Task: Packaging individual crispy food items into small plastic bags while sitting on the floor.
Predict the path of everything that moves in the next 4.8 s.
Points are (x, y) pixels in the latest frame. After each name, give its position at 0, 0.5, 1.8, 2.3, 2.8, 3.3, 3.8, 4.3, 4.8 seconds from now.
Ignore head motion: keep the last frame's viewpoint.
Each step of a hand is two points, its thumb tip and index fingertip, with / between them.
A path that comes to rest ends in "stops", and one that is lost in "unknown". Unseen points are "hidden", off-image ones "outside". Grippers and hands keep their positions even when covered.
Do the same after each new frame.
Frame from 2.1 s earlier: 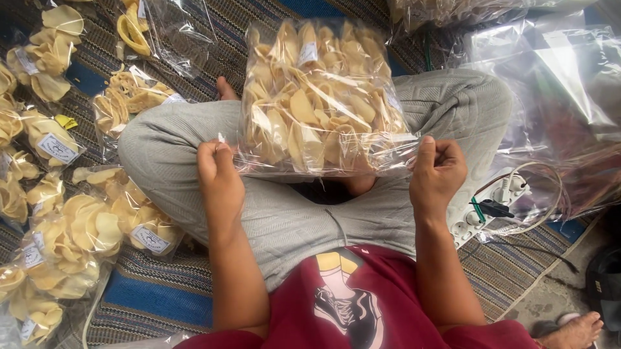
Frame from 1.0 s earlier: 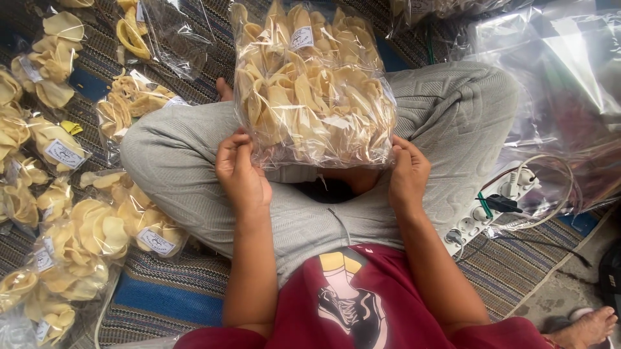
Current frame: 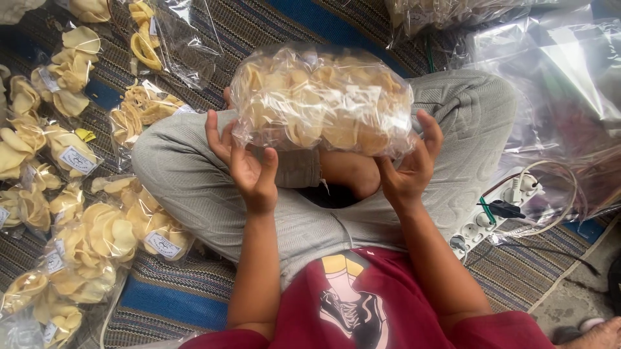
large clear bag filled with cracker packets: (321, 100) (316, 116) (320, 111) (333, 47) (340, 50) (325, 148) (313, 132) (303, 58) (290, 11)
left hand: (275, 144)/(247, 112) (211, 145)/(190, 117) (222, 136)/(220, 101) (283, 102)/(239, 47) (244, 148)/(183, 84) (240, 207)/(185, 138) (248, 184)/(200, 138) (233, 142)/(202, 78) (268, 101)/(214, 61)
right hand: (368, 143)/(393, 128) (405, 155)/(422, 122) (391, 135)/(400, 87) (365, 96)/(399, 63) (421, 147)/(475, 53) (440, 207)/(433, 122) (450, 156)/(429, 96) (368, 111)/(400, 55) (340, 89)/(377, 33)

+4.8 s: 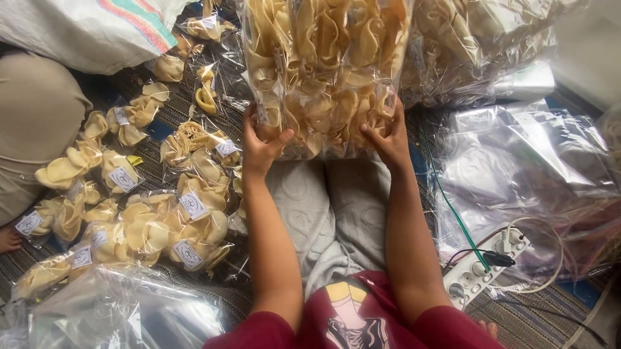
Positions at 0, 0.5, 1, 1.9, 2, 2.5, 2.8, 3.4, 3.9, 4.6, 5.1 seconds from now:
large clear bag filled with cracker packets: (323, 68) (321, 74) (314, 69) (299, 27) (299, 30) (303, 34) (302, 32) (332, 70) (384, 111) (370, 153) (379, 158)
left hand: (298, 130)/(261, 99) (288, 123)/(260, 96) (270, 97)/(255, 103) (264, 63)/(246, 59) (265, 61)/(241, 59) (264, 82)/(246, 71) (259, 96)/(231, 78) (254, 139)/(260, 92) (311, 144)/(258, 48) (262, 201)/(244, 176) (295, 255)/(273, 188)
right hand: (357, 127)/(387, 88) (352, 146)/(371, 99) (352, 106)/(373, 97) (337, 50)/(362, 46) (341, 50)/(363, 51) (346, 71)/(362, 49) (355, 90)/(374, 58) (379, 137)/(387, 102) (423, 182)/(426, 136) (445, 214)/(448, 158) (493, 234)/(489, 158)

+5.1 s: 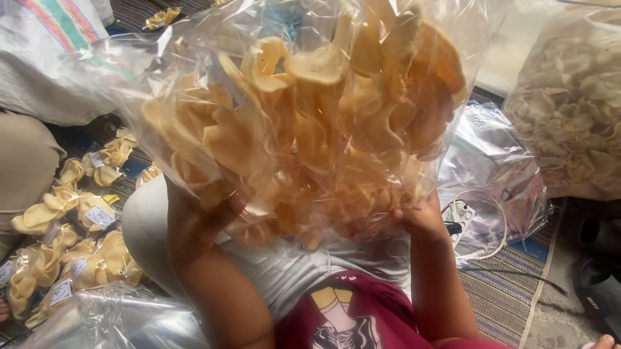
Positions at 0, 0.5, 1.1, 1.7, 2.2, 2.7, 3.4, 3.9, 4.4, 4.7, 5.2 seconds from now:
large clear bag filled with cracker packets: (310, 126) (317, 153) (288, 133) (277, 107) (297, 111) (291, 118) (283, 110) (288, 112) (296, 104) (297, 106) (316, 102)
left hand: (246, 209)/(220, 154) (244, 188)/(228, 138) (236, 137)/(231, 135) (212, 117)/(221, 114) (260, 119)/(251, 96) (253, 110)/(251, 85) (259, 106)/(252, 83) (267, 106)/(263, 85) (275, 115)/(272, 115) (278, 122)/(276, 113) (254, 130)/(237, 101)
right hand: (425, 180)/(411, 122) (440, 175)/(458, 76) (349, 161)/(370, 109) (328, 114)/(335, 83) (310, 99)/(304, 76) (317, 95)/(304, 79) (304, 97)/(294, 75) (307, 94)/(299, 78) (314, 101)/(293, 112) (302, 115)/(287, 117) (307, 141)/(295, 127)

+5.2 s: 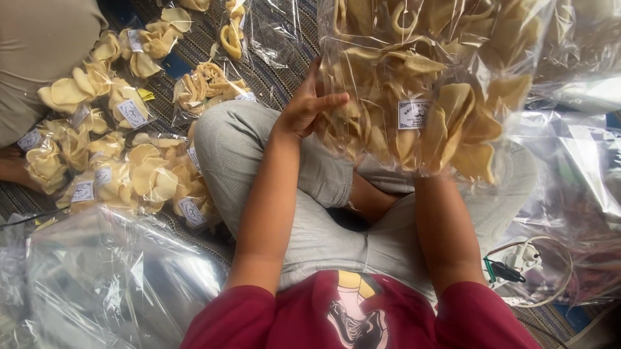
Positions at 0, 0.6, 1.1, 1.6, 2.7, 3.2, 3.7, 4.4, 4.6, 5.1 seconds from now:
large clear bag filled with cracker packets: (422, 78) (381, 42) (532, 37) outside (576, 12) stops
stack of empty clear plastic bags: (116, 286) (116, 286) (116, 286) (116, 286) (116, 286) (116, 286) (142, 264) (147, 278) (157, 266) (158, 252)
left hand: (344, 99)/(331, 43) (316, 101)/(302, 66) (389, 102)/(371, 44) (383, 133)/(377, 99) (338, 94)/(343, 28) (140, 285)/(118, 215) (111, 215)/(99, 203) (132, 177)/(137, 159) (147, 195)/(140, 167) (143, 181)/(128, 160)
right hand: (392, 127)/(383, 100) (362, 155)/(386, 101) (558, 119)/(542, 107) outside (456, 119)/(471, 107) (415, 132)/(428, 111) (399, 136)/(409, 114) (229, 208)/(224, 198) (244, 206)/(239, 189) (232, 256)/(219, 246)

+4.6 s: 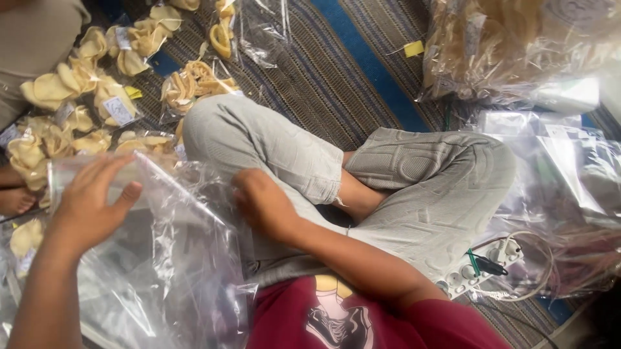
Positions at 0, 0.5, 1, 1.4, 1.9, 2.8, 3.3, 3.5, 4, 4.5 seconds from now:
stack of empty clear plastic bags: (155, 252) (149, 243) (145, 250) (145, 256) (126, 242) (96, 219) stops
single empty clear plastic bag: hidden hidden hidden (207, 233) (247, 202) (324, 70) (334, 44) (331, 43) (335, 21) (350, 9)
left hand: (139, 186)/(131, 159) (134, 174)/(118, 153) (86, 200)/(53, 199) (80, 209)/(46, 218) unknown
right hand: (239, 199)/(235, 182) (225, 252)/(211, 241) (217, 257)/(207, 249) (258, 222)/(246, 210) (324, 177)/(323, 151) (399, 62)/(401, 59) (401, 44)/(409, 30) (394, 52)/(396, 43) (399, 50)/(406, 34) (416, 43)/(419, 39)

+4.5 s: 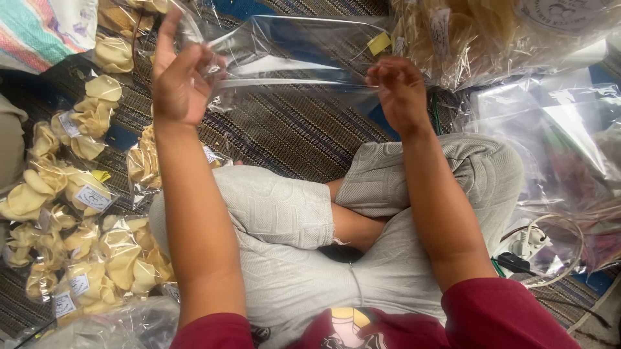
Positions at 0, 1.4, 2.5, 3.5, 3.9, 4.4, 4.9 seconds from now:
single empty clear plastic bag: (296, 63) (272, 62) (332, 89) (354, 118) (364, 108) (375, 104) (326, 62)
left hand: (196, 50)/(184, 8) (138, 39)/(132, 25) (373, 171)/(380, 167) (320, 111)/(285, 88) (338, 106)/(326, 117) (345, 120)/(339, 103) (249, 81)/(236, 63)
right hand: (382, 73)/(384, 69) (384, 85)/(383, 74) (365, 140)/(389, 99) (380, 138)/(357, 129) (396, 108)/(374, 105) (400, 101)/(382, 98) (413, 98)/(406, 93)

